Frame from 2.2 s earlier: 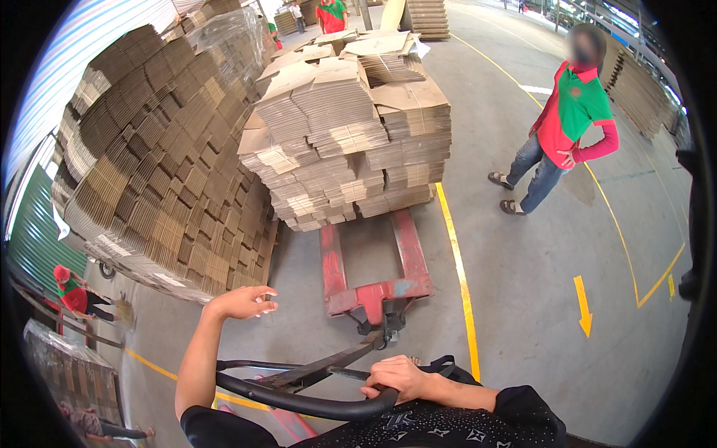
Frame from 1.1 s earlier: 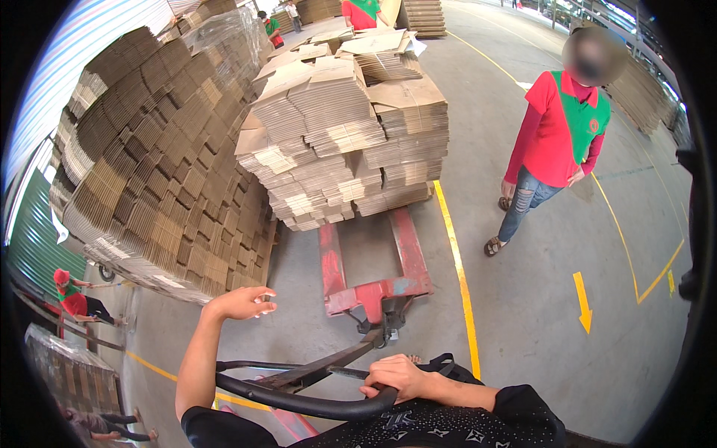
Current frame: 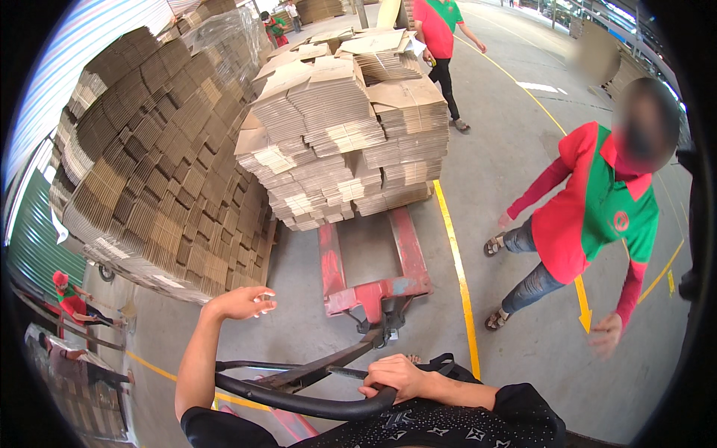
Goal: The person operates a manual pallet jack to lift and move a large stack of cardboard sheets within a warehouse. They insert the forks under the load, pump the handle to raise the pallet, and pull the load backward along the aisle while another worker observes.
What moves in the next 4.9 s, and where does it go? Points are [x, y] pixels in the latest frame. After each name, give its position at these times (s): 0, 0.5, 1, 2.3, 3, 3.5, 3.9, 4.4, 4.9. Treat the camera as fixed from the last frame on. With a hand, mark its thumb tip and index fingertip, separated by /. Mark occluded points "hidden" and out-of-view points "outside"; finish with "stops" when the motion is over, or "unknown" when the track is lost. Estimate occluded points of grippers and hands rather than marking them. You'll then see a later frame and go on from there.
left hand: [274, 305]/[271, 296] [274, 307]/[271, 296] [274, 307]/[272, 297] [272, 312]/[270, 302] [264, 311]/[263, 308] [268, 312]/[265, 309] [274, 307]/[264, 305] [266, 310]/[264, 307] [273, 307]/[272, 300]

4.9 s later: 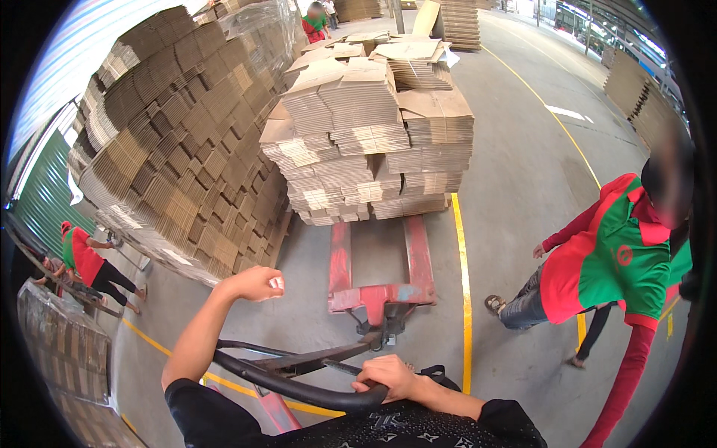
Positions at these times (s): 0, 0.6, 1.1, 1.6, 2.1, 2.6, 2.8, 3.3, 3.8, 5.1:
red manual pallet jack with black handle: [378, 302] [385, 305] [374, 295] [372, 291] [372, 291] [373, 291] [374, 291] [372, 283] stops
left hand: [278, 295]/[278, 288] [280, 309]/[282, 273] [274, 311]/[265, 286] [248, 296]/[247, 290] [246, 296]/[245, 291] [239, 294]/[242, 292] [226, 299]/[232, 299] [195, 324]/[213, 313] [199, 335]/[212, 322] [193, 334]/[216, 315]
right hand: [354, 385]/[365, 382] [386, 352]/[397, 353] [403, 347]/[410, 349] stops

